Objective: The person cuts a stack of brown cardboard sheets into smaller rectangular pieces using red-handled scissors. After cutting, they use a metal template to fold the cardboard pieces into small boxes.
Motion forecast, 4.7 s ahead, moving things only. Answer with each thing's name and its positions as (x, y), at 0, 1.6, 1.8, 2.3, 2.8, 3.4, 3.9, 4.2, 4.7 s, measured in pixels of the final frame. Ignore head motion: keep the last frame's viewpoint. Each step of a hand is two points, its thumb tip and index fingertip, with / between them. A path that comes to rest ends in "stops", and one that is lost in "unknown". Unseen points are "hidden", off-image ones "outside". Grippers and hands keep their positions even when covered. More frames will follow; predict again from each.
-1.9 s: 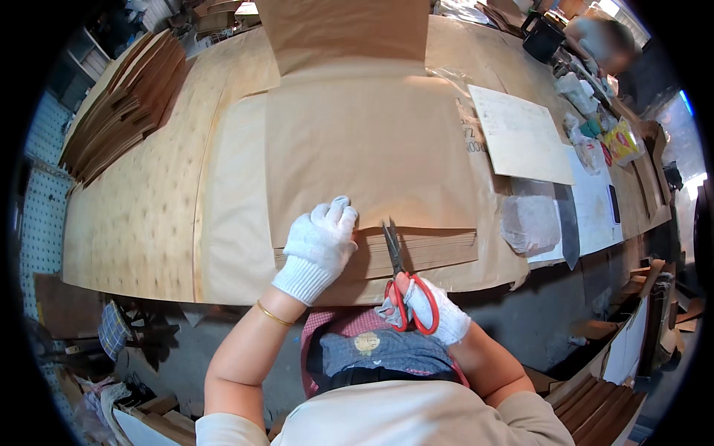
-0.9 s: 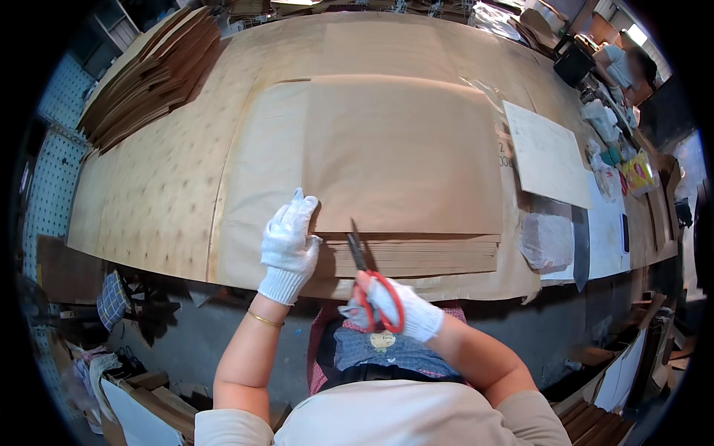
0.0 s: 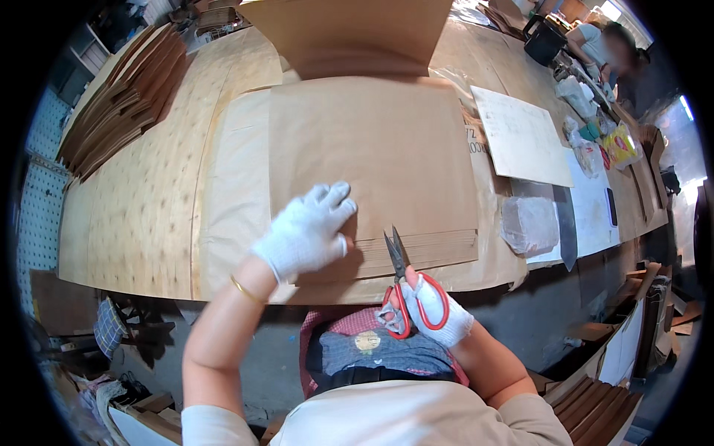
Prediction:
red-handled scissors: (404, 282) (343, 293) (398, 287) (404, 277) (456, 266) (320, 278) (392, 291) (402, 282) (399, 277)
brown paper sheet: (351, 33) (321, 48) hidden hidden hidden hidden hidden hidden hidden
brown paper sheet: (370, 154) (364, 149) (358, 35) (354, 40) (354, 40) (354, 40) hidden hidden hidden
brown paper sheet: hidden hidden (362, 157) (374, 150) (371, 146) (369, 151) (347, 52) (353, 34) (349, 43)
left hand: (342, 232)/(345, 205) (293, 221)/(286, 191) (202, 28)/(209, 17) (349, 240)/(353, 210) (335, 241)/(347, 209) (287, 243)/(288, 210) (218, 42)/(232, 27) (339, 222)/(339, 198) (349, 245)/(353, 215)
right hand: (412, 265)/(401, 304) (322, 299)/(326, 308) (398, 283)/(387, 317) (395, 277)/(393, 307) (448, 261)/(443, 284) (306, 276)/(315, 301) (389, 295)/(381, 324) (409, 269)/(396, 308) (403, 266)/(395, 305)

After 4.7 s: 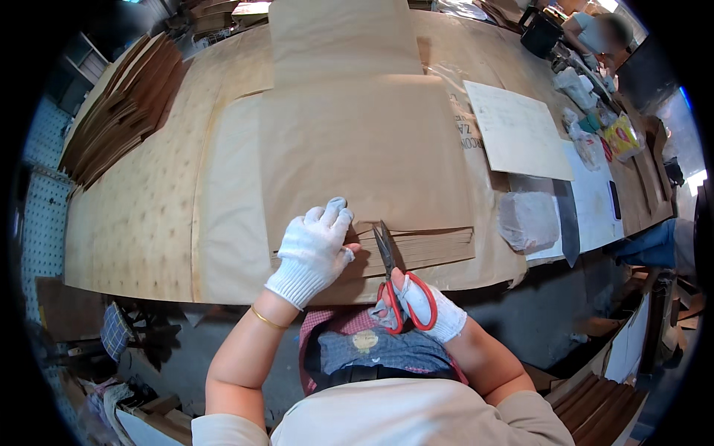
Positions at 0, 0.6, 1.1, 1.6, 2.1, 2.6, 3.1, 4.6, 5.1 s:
red-handled scissors: (394, 277) (455, 264) (350, 282) (363, 286) (396, 282) (461, 273) (408, 285) (399, 284) (417, 289)
brown paper sheet: (361, 151) (364, 147) (367, 151) (368, 146) (345, 40) (342, 46) (342, 46) hidden hidden
brown paper sheet: hidden hidden hidden hidden (365, 156) (363, 150) (365, 157) (342, 46) (342, 46)
left hand: (345, 245)/(347, 215) (336, 243)/(341, 214) (286, 247)/(283, 211) (266, 173)/(268, 150) (340, 244)/(346, 216) (338, 247)/(348, 218) (287, 250)/(272, 213) (348, 255)/(352, 224) (345, 247)/(350, 221)
right hand: (398, 265)/(390, 304) (442, 264)/(442, 283) (340, 284)/(348, 308) (340, 293)/(344, 308) (400, 272)/(394, 307) (448, 270)/(443, 289) (396, 285)/(398, 306) (406, 273)/(393, 310) (410, 286)/(406, 310)

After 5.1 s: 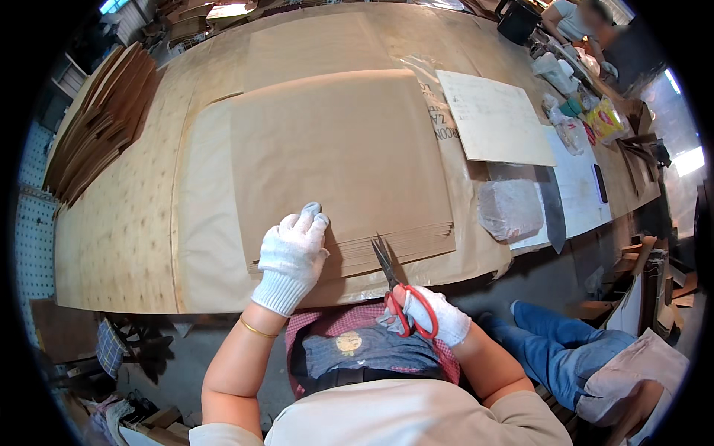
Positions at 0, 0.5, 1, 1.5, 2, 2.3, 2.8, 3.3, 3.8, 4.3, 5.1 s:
red-handled scissors: (396, 287) (399, 285) (438, 264) (296, 287) (367, 297) (377, 284) (436, 270) (407, 274) (296, 287) (381, 293) (380, 277)
brown paper sheet: (337, 154) (337, 149) (335, 153) (331, 155) (307, 51) (310, 35) (313, 34) (313, 34) (313, 34) (310, 30) hidden
brown paper sheet: hidden hidden hidden hidden (331, 159) (331, 159) (336, 150) (334, 164) (341, 215) (319, 34) (310, 47)
left hand: (321, 249)/(323, 222) (318, 247)/(323, 218) (300, 248)/(297, 213) (263, 252)/(259, 221) (152, 76)/(154, 57) (308, 230)/(308, 203) (318, 249)/(319, 221) (264, 254)/(249, 219) (255, 249)/(253, 222) (186, 59)/(188, 46) (332, 248)/(330, 217)
right hand: (388, 285)/(387, 309) (390, 291)/(397, 301) (423, 263)/(421, 284) (278, 287)/(291, 311) (364, 298)/(360, 328) (384, 268)/(375, 307) (423, 275)/(419, 288) (396, 275)/(393, 298) (278, 294)/(293, 311) (388, 279)/(374, 318) (378, 271)/(376, 305)

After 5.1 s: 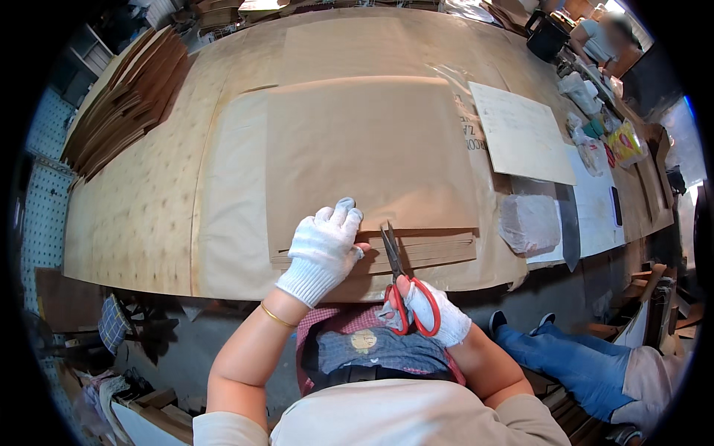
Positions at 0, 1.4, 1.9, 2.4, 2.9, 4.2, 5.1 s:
red-handled scissors: (400, 278) (318, 280) (391, 291) (395, 282) (457, 272) (391, 295) (456, 280)
brown paper sheet: (368, 152) (359, 154) (363, 80) (350, 40) (357, 33) hidden hidden
brown paper sheet: hidden hidden (355, 166) (365, 156) (365, 153) (357, 39) (346, 46)
brown paper sheet: hidden hidden hidden hidden hidden (355, 166) (365, 153)
left hand: (354, 246)/(355, 215) (288, 247)/(284, 212) (207, 49)/(213, 33) (351, 254)/(351, 218) (335, 249)/(348, 219) (204, 22)/(215, 14) (337, 253)/(349, 225)
right hand: (399, 272)/(394, 305) (302, 282)/(310, 303) (389, 292)/(381, 323) (394, 279)/(387, 309) (446, 272)/(441, 290) (394, 292)/(383, 324) (441, 275)/(439, 296)

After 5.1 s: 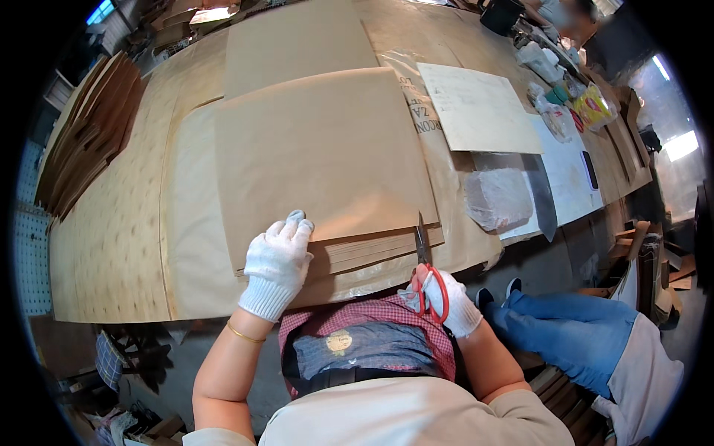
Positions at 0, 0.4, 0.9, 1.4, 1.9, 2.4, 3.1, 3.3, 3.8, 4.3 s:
red-handled scissors: (427, 268) (424, 266) (282, 292) (363, 294) (368, 280) (374, 285) (418, 270) (311, 298) (314, 306) (366, 294)
brown paper sheet: (318, 152) (316, 157) (319, 158) (308, 38) (296, 35) (289, 48) (289, 48) (289, 48) (289, 48) hidden
brown paper sheet: hidden hidden hidden (317, 162) (317, 162) (321, 158) (315, 160) (321, 160) (317, 159) (295, 43)
left hand: (301, 257)/(308, 226) (262, 256)/(250, 217) (249, 264)/(243, 231) (126, 56)/(142, 42) (312, 257)/(309, 225) (310, 255)/(313, 224) (264, 260)/(254, 223) (253, 266)/(239, 231) (234, 236)/(226, 205) (286, 247)/(294, 217)
right hand: (411, 265)/(412, 286) (416, 264)/(408, 287) (265, 295)/(277, 315) (361, 290)/(355, 325) (363, 286)/(368, 309) (364, 297)/(375, 312) (399, 279)/(396, 300) (299, 301)/(311, 323) (296, 323)/(298, 330) (370, 281)/(366, 321)

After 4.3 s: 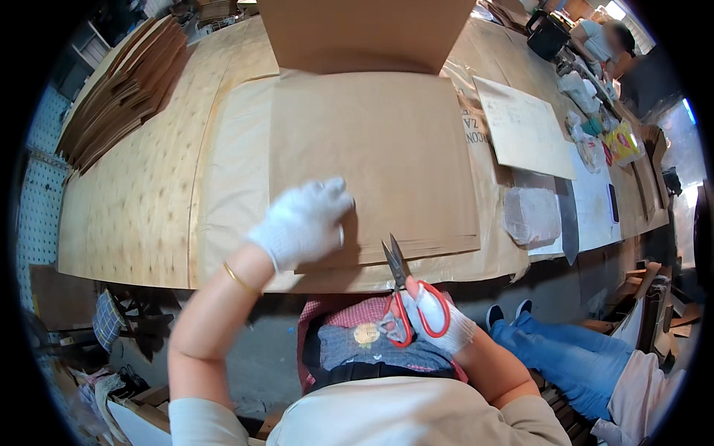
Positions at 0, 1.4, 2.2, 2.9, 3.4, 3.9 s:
red-handled scissors: (404, 288) (456, 274) (331, 290) (404, 285) (450, 282) (431, 281)
brown paper sheet: (371, 156) (377, 149) (362, 156) (361, 37) (366, 39) (366, 39)
left hand: (331, 230)/(342, 202) (332, 246)/(343, 209) (292, 243)/(294, 216) (351, 256)/(353, 217) (340, 247)/(354, 219) (290, 249)/(272, 211)
right hand: (410, 275)/(400, 315) (442, 273)/(441, 292) (314, 297)/(319, 311) (406, 277)/(398, 310) (443, 280)/(433, 297) (420, 283)/(417, 301)

